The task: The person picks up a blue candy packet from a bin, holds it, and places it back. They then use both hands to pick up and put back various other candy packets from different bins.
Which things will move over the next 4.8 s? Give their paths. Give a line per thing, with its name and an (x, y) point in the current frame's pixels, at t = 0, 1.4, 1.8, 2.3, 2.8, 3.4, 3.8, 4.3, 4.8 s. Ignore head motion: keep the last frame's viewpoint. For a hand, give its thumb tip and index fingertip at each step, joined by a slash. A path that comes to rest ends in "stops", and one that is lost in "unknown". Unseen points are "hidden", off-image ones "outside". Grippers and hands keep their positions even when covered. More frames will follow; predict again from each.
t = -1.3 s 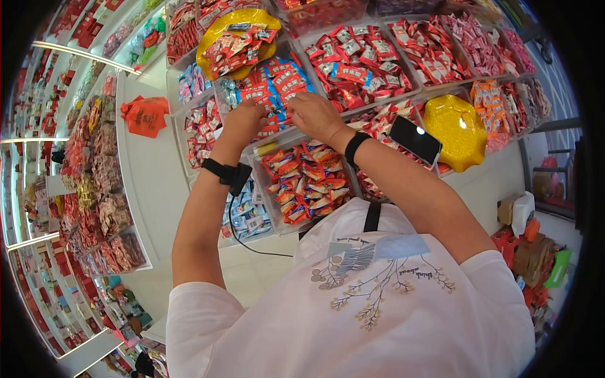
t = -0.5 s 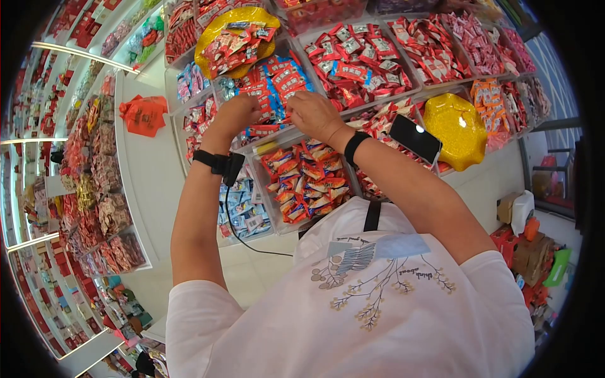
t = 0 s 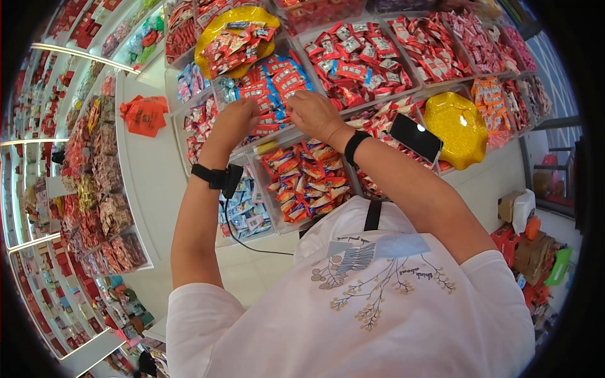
red and blue candy packet: (266, 110) (251, 112) (253, 112) (258, 109) (262, 107) (261, 106) stops
left hand: (256, 119)/(255, 116) (251, 132)/(249, 130) (264, 129)/(264, 129) (256, 112)/(254, 104) (256, 124)/(254, 121) (256, 124)/(254, 118) (257, 122)/(254, 120) (259, 125)/(257, 122) (256, 118)/(253, 113)
right hand: (294, 112)/(294, 109) (277, 102)/(281, 101) (279, 105)/(281, 102) (280, 107)/(274, 101) (279, 107)/(276, 104) (280, 115)/(274, 116) (280, 117)/(276, 119) stops

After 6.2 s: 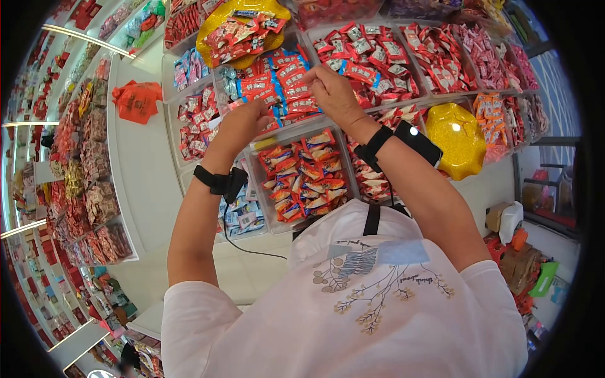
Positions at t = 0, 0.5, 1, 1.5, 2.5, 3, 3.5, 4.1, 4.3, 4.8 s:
red and blue candy packet: hidden hidden hidden hidden hidden hidden (297, 88) (293, 87) (298, 79) (304, 71)
left hand: (269, 122)/(263, 114) (289, 122)/(291, 120) (291, 118)/(290, 114) (287, 115)/(286, 110) (284, 117)/(285, 113) (282, 112)/(288, 105) (280, 102)/(282, 98) (278, 76)/(279, 78) (286, 87)/(286, 91) (300, 107)/(298, 102)

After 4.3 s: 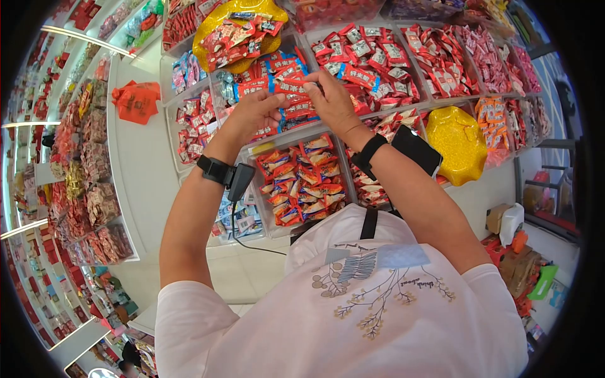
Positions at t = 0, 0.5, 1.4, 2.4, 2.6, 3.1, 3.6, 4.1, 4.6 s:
red and blue candy packet: (295, 85) (301, 76) (303, 75) (300, 74) (298, 76) stops
left hand: (282, 93)/(283, 97) (297, 113)/(296, 108) (289, 123)/(290, 122) (284, 126)/(283, 125) (283, 125)/(281, 124) (283, 126)/(281, 125) (274, 112)/(274, 111) (222, 78)/(219, 80) (229, 83)/(222, 88)
right hand: (306, 85)/(310, 79) (307, 84)/(312, 78) (310, 82)/(313, 77) (309, 83)/(310, 73) (311, 83)/(307, 66) (314, 87)/(303, 86) (296, 101)/(298, 91) (296, 97)/(305, 91) (297, 95)/(306, 90)

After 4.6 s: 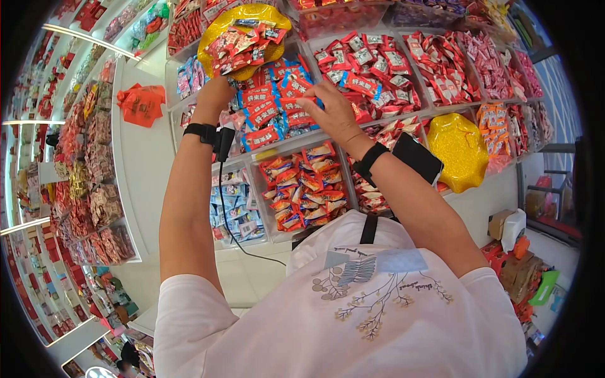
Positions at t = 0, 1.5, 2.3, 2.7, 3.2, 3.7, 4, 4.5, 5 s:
red and blue candy packet: (297, 85) (300, 84) (308, 78) stops
left hand: (233, 90)/(226, 94) (218, 91)/(213, 90) (304, 126)/(309, 119) (299, 129)/(303, 124) (302, 123)/(299, 124) (292, 101)/(290, 97) (277, 110)/(273, 116) (294, 129)/(288, 121) (296, 130)/(292, 119)
right hand: (300, 103)/(308, 99) (302, 100)/(310, 97) (314, 87)/(316, 85) (312, 88)/(315, 86) (311, 89)/(314, 88) (310, 92)/(313, 91) (319, 86)/(316, 85) (320, 90)/(312, 79) (319, 91)/(317, 72)

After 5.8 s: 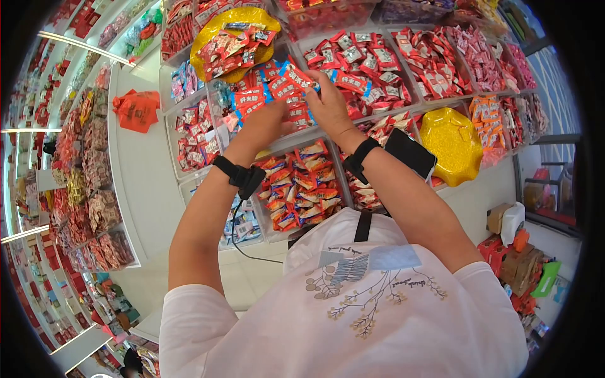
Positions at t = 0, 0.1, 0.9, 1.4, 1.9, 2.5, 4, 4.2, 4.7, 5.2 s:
red and blue candy packet: (299, 77) (299, 78) (299, 77) (298, 78) (298, 77) (298, 78) (295, 88) (294, 93) (293, 99) (293, 101)
left hand: (289, 125)/(284, 114) (286, 119)/(282, 111) (295, 114)/(296, 99) (297, 114)/(298, 105) (288, 106)/(288, 97) (290, 101)/(286, 93) (289, 97)/(283, 91) (293, 96)/(288, 92) (281, 114)/(274, 108) (280, 115)/(274, 110)
right hand: (308, 90)/(309, 74) (308, 90)/(309, 73) (309, 89)/(309, 73) (308, 88)/(308, 72) (308, 89)/(309, 74) (308, 90)/(308, 75) (299, 96)/(298, 83) (299, 98)/(296, 86) (311, 92)/(310, 86) (308, 96)/(303, 86)

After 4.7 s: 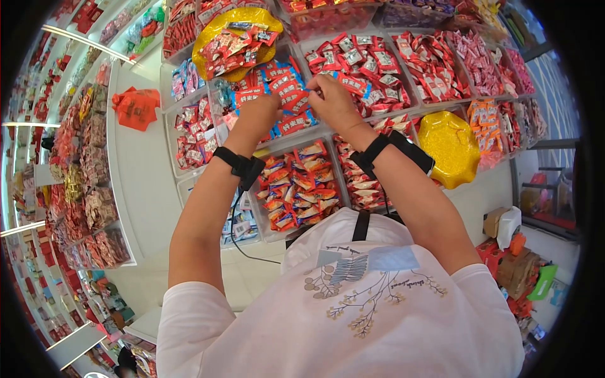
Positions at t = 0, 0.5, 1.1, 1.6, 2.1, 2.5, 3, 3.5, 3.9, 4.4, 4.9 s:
left hand: (281, 114)/(275, 108) (280, 114)/(274, 109) (283, 119)/(277, 110) (282, 119)/(277, 111) (274, 109)/(275, 101) (276, 109)/(276, 102) (283, 114)/(281, 106) (288, 120)/(296, 111) (243, 98)/(243, 95) (239, 83)/(237, 79) (231, 75)/(236, 87)
right hand: (311, 93)/(310, 87) (309, 96)/(304, 86) (309, 93)/(307, 86) (311, 92)/(310, 86) (304, 98)/(302, 93) (308, 105)/(303, 100) (311, 109)/(307, 105) (302, 108)/(297, 101) (301, 107)/(295, 97) (302, 109)/(297, 101) (302, 108)/(299, 102)

